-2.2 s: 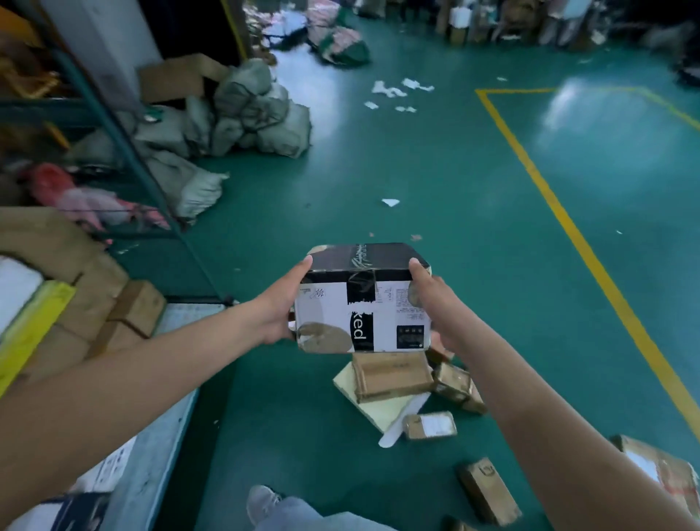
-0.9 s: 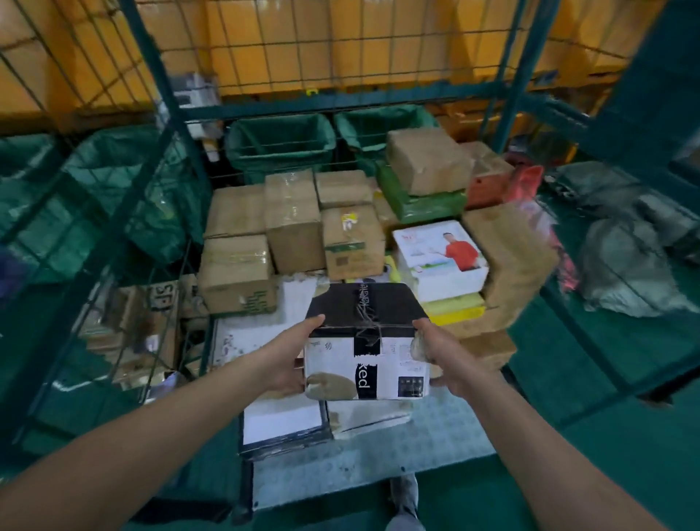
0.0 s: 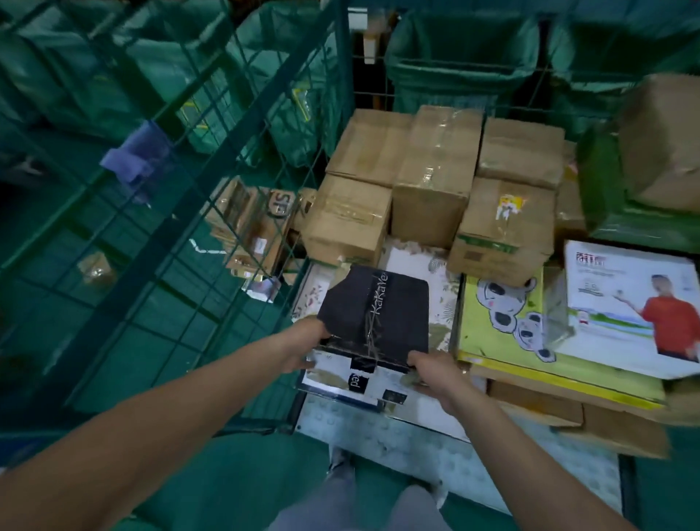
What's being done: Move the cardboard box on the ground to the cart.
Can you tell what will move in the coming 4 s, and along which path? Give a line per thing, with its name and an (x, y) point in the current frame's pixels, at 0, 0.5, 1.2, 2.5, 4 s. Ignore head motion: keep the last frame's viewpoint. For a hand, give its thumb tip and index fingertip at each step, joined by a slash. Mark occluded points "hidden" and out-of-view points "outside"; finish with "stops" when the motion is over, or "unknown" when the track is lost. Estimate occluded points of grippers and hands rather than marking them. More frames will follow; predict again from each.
black and white printed box: (370, 332) (343, 325) (422, 284) (419, 257) (410, 432)
left hand: (334, 328)/(330, 326) (304, 338)/(303, 333) (406, 319)/(396, 322) (388, 266)/(367, 283) outside
right hand: (408, 360)/(407, 359) (379, 354)/(380, 349) (467, 298)/(473, 301) (442, 286)/(460, 287) outside

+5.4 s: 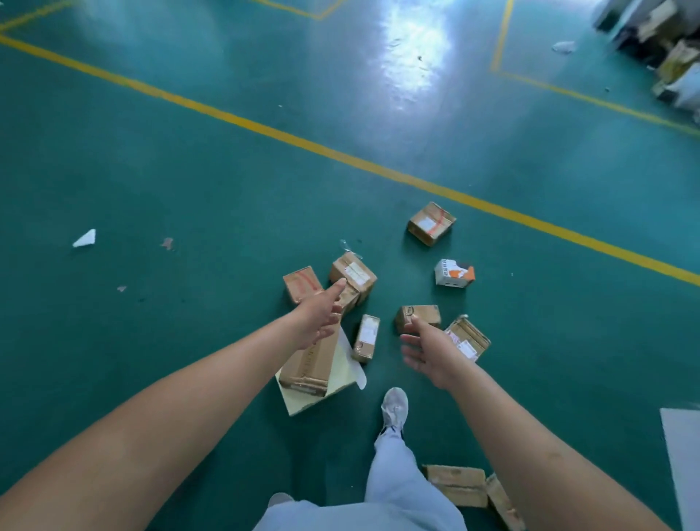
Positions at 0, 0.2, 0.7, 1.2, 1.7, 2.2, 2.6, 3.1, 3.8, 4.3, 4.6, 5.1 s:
brown box with white label and string: (353, 276) (353, 276) (353, 276) (353, 276) (353, 276) (364, 272) (369, 256) (293, 248) (237, 470) outside outside hidden
left hand: (345, 280)/(342, 299) (368, 258)/(363, 278) (406, 216)/(397, 231) (372, 246)/(367, 258) (370, 280)/(354, 284) (371, 277)/(353, 277) (367, 258)/(368, 261) (309, 248)/(294, 263) (306, 467)/(293, 482) outside unknown
right hand: (412, 319)/(401, 331) (425, 293)/(416, 304) (448, 234)/(443, 245) (400, 261)/(401, 270) (376, 278)/(381, 270) (374, 274)/(381, 272) (379, 250)/(385, 247) (317, 238)/(319, 234) (287, 428)/(258, 408) outside outside outside

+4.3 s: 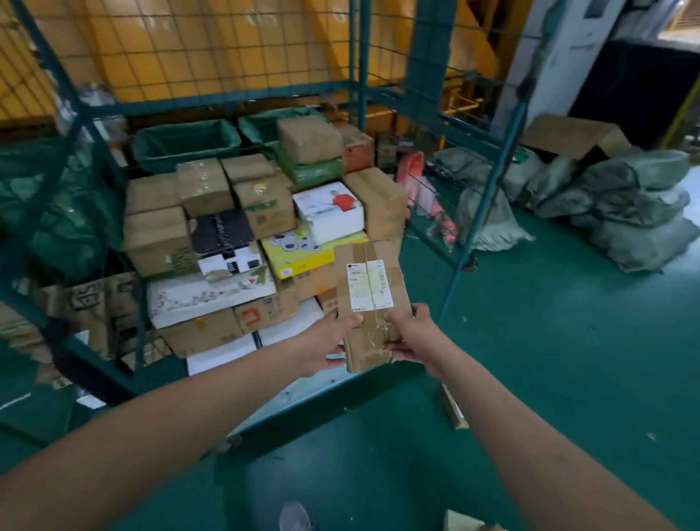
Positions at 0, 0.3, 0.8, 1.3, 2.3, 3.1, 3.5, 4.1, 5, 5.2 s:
brown box with white label and string: (373, 303) (300, 260) (277, 232) (281, 217) (280, 223) (281, 231) stops
left hand: (361, 317)/(358, 316) (291, 255)/(288, 253) (270, 228)/(248, 231) (281, 228)/(268, 221) (276, 229)/(274, 230) (270, 221)/(275, 222) (329, 239)/(332, 242) (494, 392)/(493, 395) outside outside
right hand: (387, 314)/(401, 310) (324, 258)/(327, 270) (315, 242)/(306, 253) (309, 229)/(303, 232) (300, 232)/(307, 233) (285, 219)/(286, 227) (336, 242)/(336, 251) (524, 439)/(512, 442) outside outside

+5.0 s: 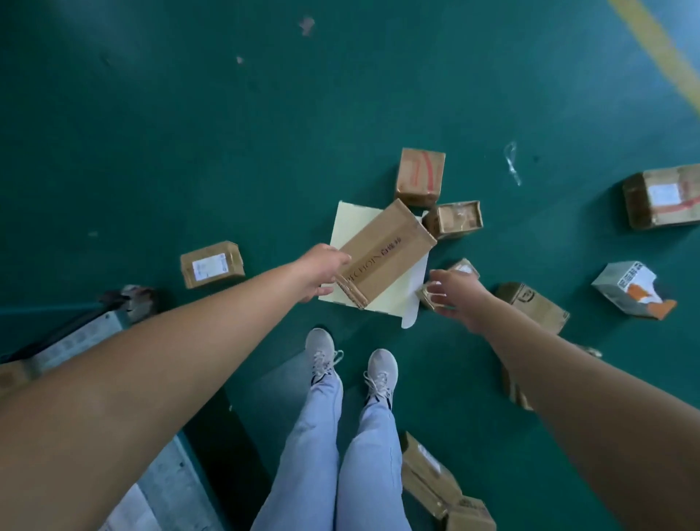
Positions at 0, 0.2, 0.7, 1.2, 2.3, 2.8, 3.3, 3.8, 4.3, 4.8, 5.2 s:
long brown Pechoin box: (382, 253) (382, 253) (381, 257) (353, 247) outside outside outside hidden hidden hidden hidden
left hand: (349, 258)/(343, 256) (347, 259)/(337, 257) (351, 279)/(349, 286) (319, 264)/(311, 269) outside unknown
right hand: (430, 274)/(431, 281) (415, 259)/(418, 260) (407, 247)/(425, 230) (388, 243)/(406, 232) outside unknown

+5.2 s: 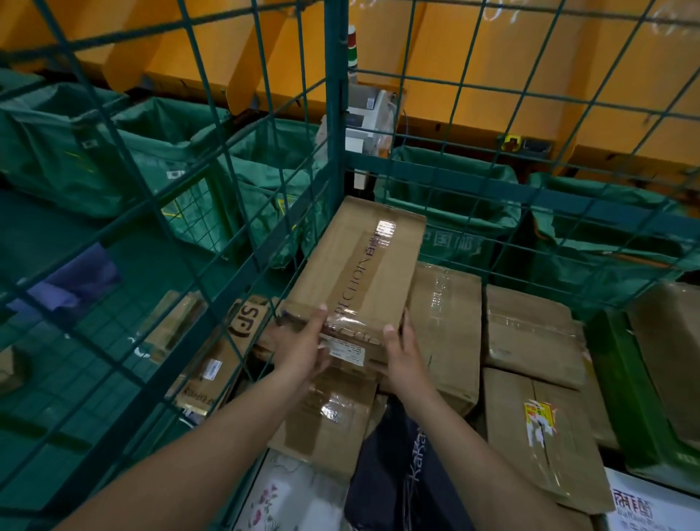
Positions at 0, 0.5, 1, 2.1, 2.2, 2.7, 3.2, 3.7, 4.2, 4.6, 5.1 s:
left hand: (325, 308)/(295, 318) (320, 306)/(307, 318) (324, 339)/(331, 354) unknown
right hand: (389, 322)/(402, 304) (379, 315)/(403, 302) (381, 331)/(402, 328) unknown

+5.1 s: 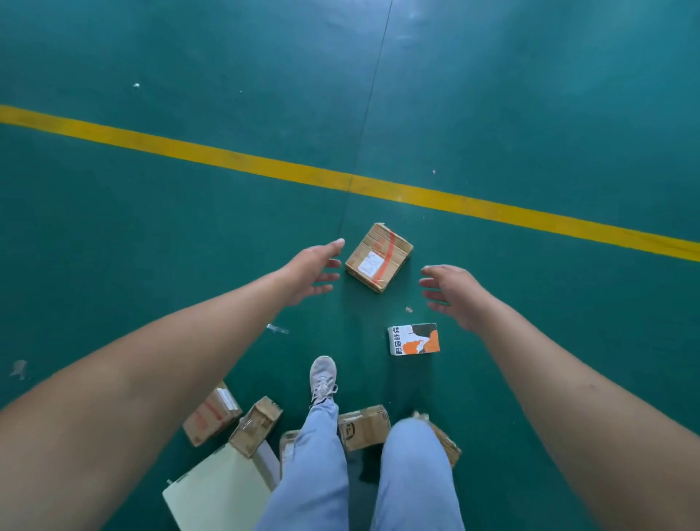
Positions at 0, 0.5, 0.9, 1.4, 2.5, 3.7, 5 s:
wide brown JD box with red stripe and label: (378, 257) (378, 257) (378, 257) (377, 259) (215, 284) outside hidden
left hand: (343, 243)/(341, 256) (363, 185)/(358, 201) (372, 211)/(371, 223) (372, 263)/(365, 273) (198, 324)/(202, 348) outside unknown
right hand: (424, 270)/(420, 275) (444, 198)/(441, 205) (419, 212)/(418, 217) (400, 238)/(401, 230) (238, 244)/(236, 228) outside unknown

